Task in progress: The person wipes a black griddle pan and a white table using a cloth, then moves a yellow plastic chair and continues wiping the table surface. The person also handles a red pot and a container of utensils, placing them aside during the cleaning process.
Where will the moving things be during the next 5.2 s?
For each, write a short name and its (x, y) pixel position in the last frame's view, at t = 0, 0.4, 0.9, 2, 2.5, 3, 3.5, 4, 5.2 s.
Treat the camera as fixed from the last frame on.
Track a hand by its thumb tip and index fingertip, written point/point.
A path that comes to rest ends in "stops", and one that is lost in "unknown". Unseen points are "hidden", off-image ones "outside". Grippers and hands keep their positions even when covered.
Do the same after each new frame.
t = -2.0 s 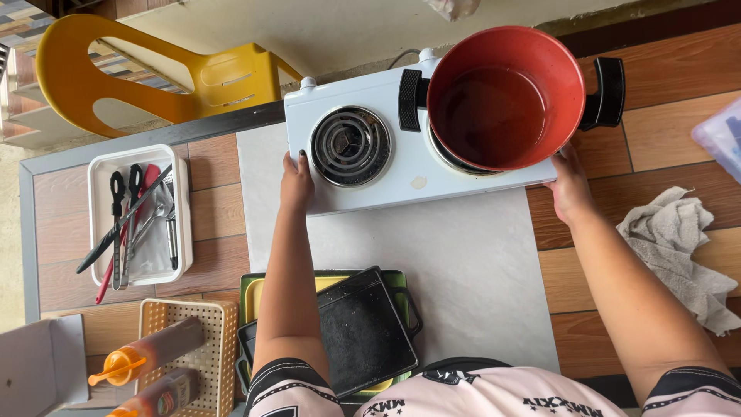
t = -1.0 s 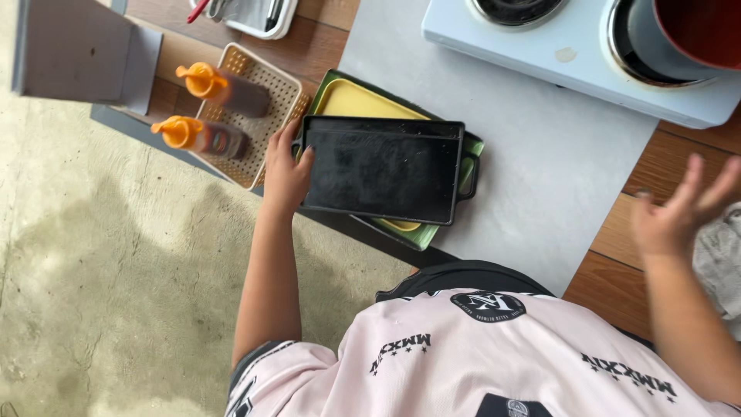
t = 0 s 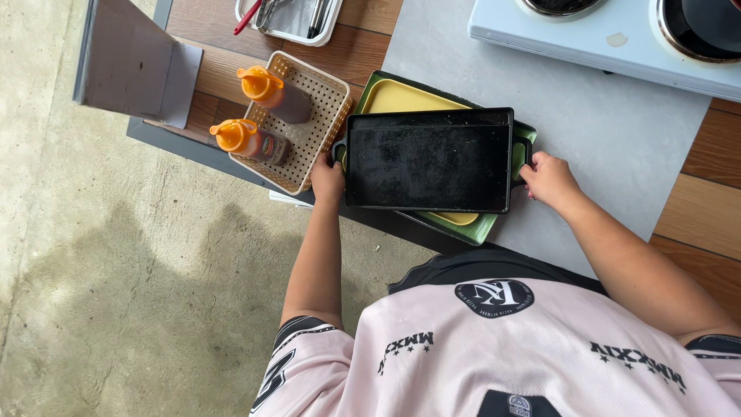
black griddle pan: (430, 160) (434, 156) (530, 5) (570, 1) (551, 0) outside outside stops
left hand: (339, 158)/(334, 151) (336, 181)/(328, 172) (443, 141)/(444, 120) (517, 136)/(510, 100) (501, 121)/(498, 106) (467, 74)/(472, 73) (498, 121)/(483, 93) (644, 141)/(649, 93) (625, 153)/(632, 113)
right hand: (522, 167)/(527, 171) (539, 140)/(547, 145) outside outside outside outside outside unknown

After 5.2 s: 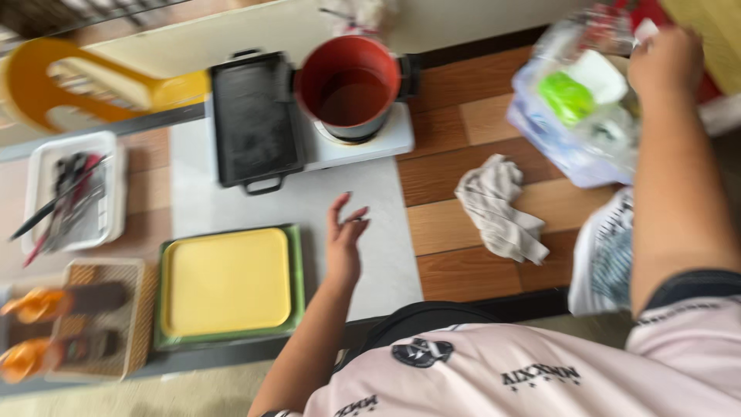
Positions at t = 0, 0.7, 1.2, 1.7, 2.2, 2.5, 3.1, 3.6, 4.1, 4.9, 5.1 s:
white paper tissue: (646, 32) hidden hidden (460, 74) (210, 56) (201, 88) (217, 111) (217, 166) (220, 106) (209, 120) (213, 164)
left hand: (355, 223)/(346, 196) (340, 220)/(330, 195) (283, 245)/(279, 222) (296, 230)/(297, 202) (250, 223)/(244, 199) (255, 219)/(243, 200) (271, 213)/(264, 193) (260, 214)/(269, 192) (250, 208)/(262, 191) (253, 211)/(259, 191) (255, 211)/(261, 192)
right hand: (646, 54)/(648, 46) (478, 201)/(473, 197) (565, 161)/(562, 147) (461, 92)/(453, 60) (245, 46)/(235, 35) (235, 92)/(237, 90) (257, 126)/(240, 107) (263, 186)/(252, 175) (250, 98)/(247, 85) (248, 122)/(245, 126) (258, 163)/(253, 168)

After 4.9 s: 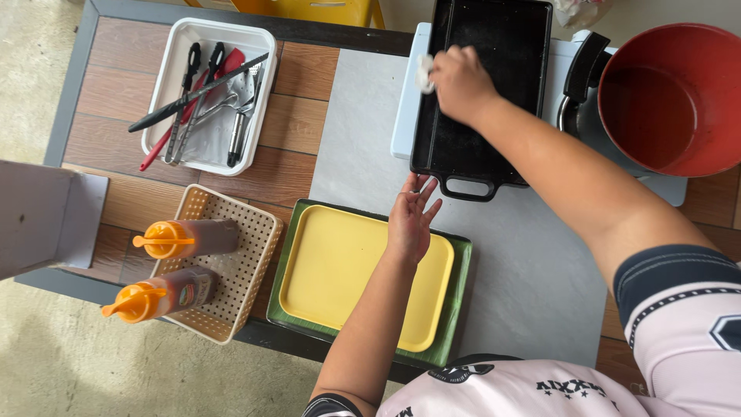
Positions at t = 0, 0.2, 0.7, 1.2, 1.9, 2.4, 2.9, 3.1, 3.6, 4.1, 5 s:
white paper tissue: (426, 74) (418, 139) (427, 85) (424, 172) (413, 160) (428, 160) (459, 177) (457, 159) (450, 168) (412, 169) (499, 178)
right hand: (438, 82)/(430, 84) (435, 139)/(426, 143) (448, 88)/(435, 90) (446, 168)/(430, 171) (426, 162)/(416, 164) (438, 146)/(432, 155) (475, 169)/(465, 174) (475, 152)/(464, 156) (462, 154)/(452, 162) (429, 164)/(418, 165) (525, 181)/(505, 175)

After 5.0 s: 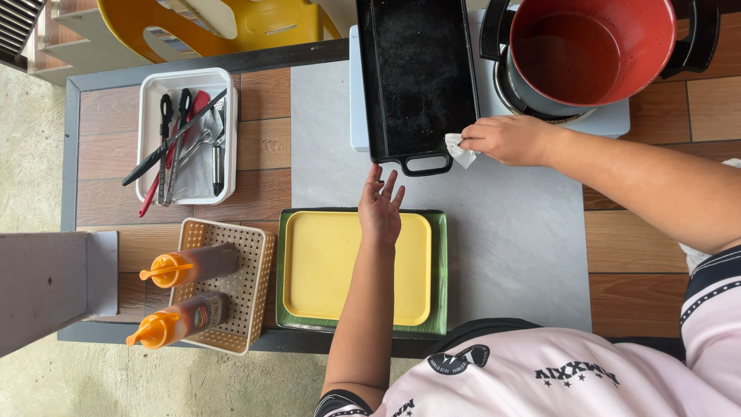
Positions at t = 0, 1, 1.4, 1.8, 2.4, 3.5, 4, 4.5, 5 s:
white paper tissue: (460, 149) (474, 187) (487, 201) (486, 171) (455, 244) (365, 375) (334, 361) (319, 339) (329, 342)
light grey cleaning rag: (709, 237) (709, 237) (709, 237) (709, 237) (709, 237) (469, 185) (514, 273) (687, 306) (503, 315)
left hand: (377, 186)/(376, 163) (456, 196)/(459, 181) (469, 234)/(478, 210) (401, 256)/(409, 234) (441, 244)/(450, 224) (356, 374)/(353, 355) (327, 357)/(329, 338) (311, 337)/(315, 318) (321, 340)/(329, 321)
right hand: (483, 147)/(465, 145) (465, 175)/(457, 167) (494, 190)/(485, 180) (494, 177)/(485, 174) (471, 266)/(470, 252) (433, 190)/(416, 172) (491, 292)/(465, 282) (677, 325)/(676, 315) (469, 324)/(460, 295)

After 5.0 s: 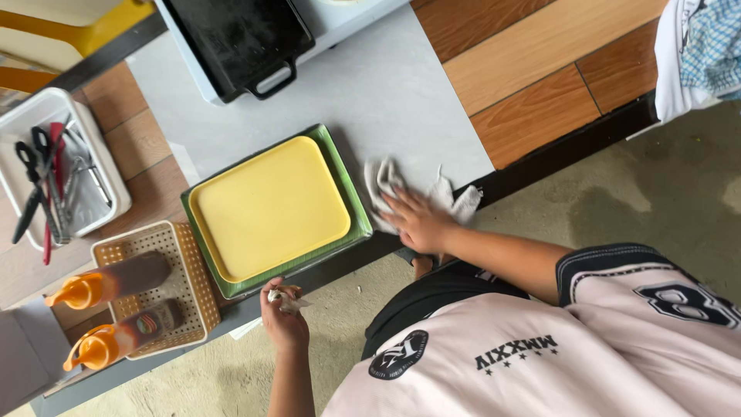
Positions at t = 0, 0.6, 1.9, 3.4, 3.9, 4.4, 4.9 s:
white paper tissue: (286, 300) (306, 273) (284, 145) (421, 111) (406, 124) (412, 119) (412, 117)
light grey cleaning rag: (419, 199) (526, 111) (479, 22) (494, 93) stops
left hand: (278, 301)/(278, 283) (290, 264)/(300, 251) (262, 118)/(273, 123) (418, 85)/(428, 73) (401, 101)/(408, 90) (406, 96)/(416, 85) (411, 97)/(420, 83)
right hand: (405, 226)/(384, 204) (506, 94)/(520, 59) (452, 15)/outside unknown

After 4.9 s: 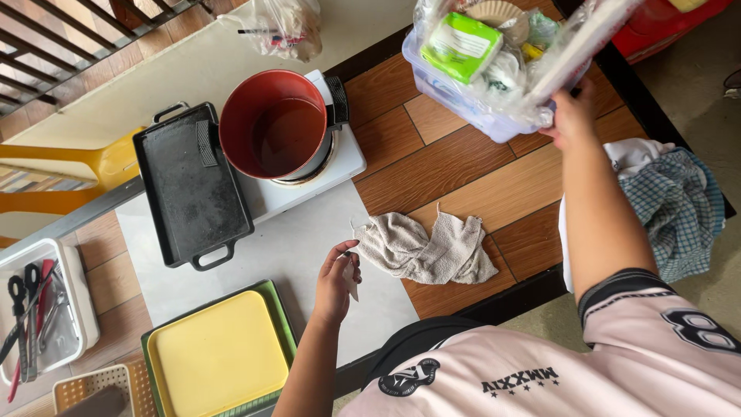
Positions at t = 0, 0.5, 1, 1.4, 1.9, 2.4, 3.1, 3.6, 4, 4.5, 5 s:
white paper tissue: (348, 276) (327, 299) (328, 297) (334, 295) (342, 289) (353, 289) (322, 375) (315, 387) (417, 271) hidden hidden
light grey cleaning rag: (425, 248) (425, 248) (425, 248) (425, 248) (425, 248) (425, 248) (386, 257) (372, 332) (425, 322) stops
lavender plastic bin of supplies: (489, 70) (555, 65) (543, 132) (540, 136) (535, 133) (520, 143) (520, 143) (520, 143) (520, 143) (495, 131) (441, 182)
blue checked and white clothes bundle: (654, 211) (654, 211) (654, 211) (654, 211) (654, 211) (654, 211) (654, 211) (654, 211) (641, 232) (649, 221) (653, 222)
left hand: (347, 259)/(357, 244) (320, 279)/(329, 264) (322, 278)/(332, 263) (329, 275)/(339, 261) (338, 270)/(348, 256) (349, 272)/(359, 259) (316, 356)/(321, 340) (317, 370)/(327, 356) (423, 263)/(425, 246) (466, 195)/(444, 183) (413, 247)/(398, 228)
right hand: (555, 81)/(577, 69) (629, 62)/(651, 47) (607, 61)/(611, 40) (697, 86)/(707, 74) (582, 100)/(583, 104) (637, 190)/(681, 161) (389, 282)/(369, 258) (385, 339)/(371, 316) (538, 244)/(543, 219) (580, 245)/(587, 218) (584, 245)/(588, 218)

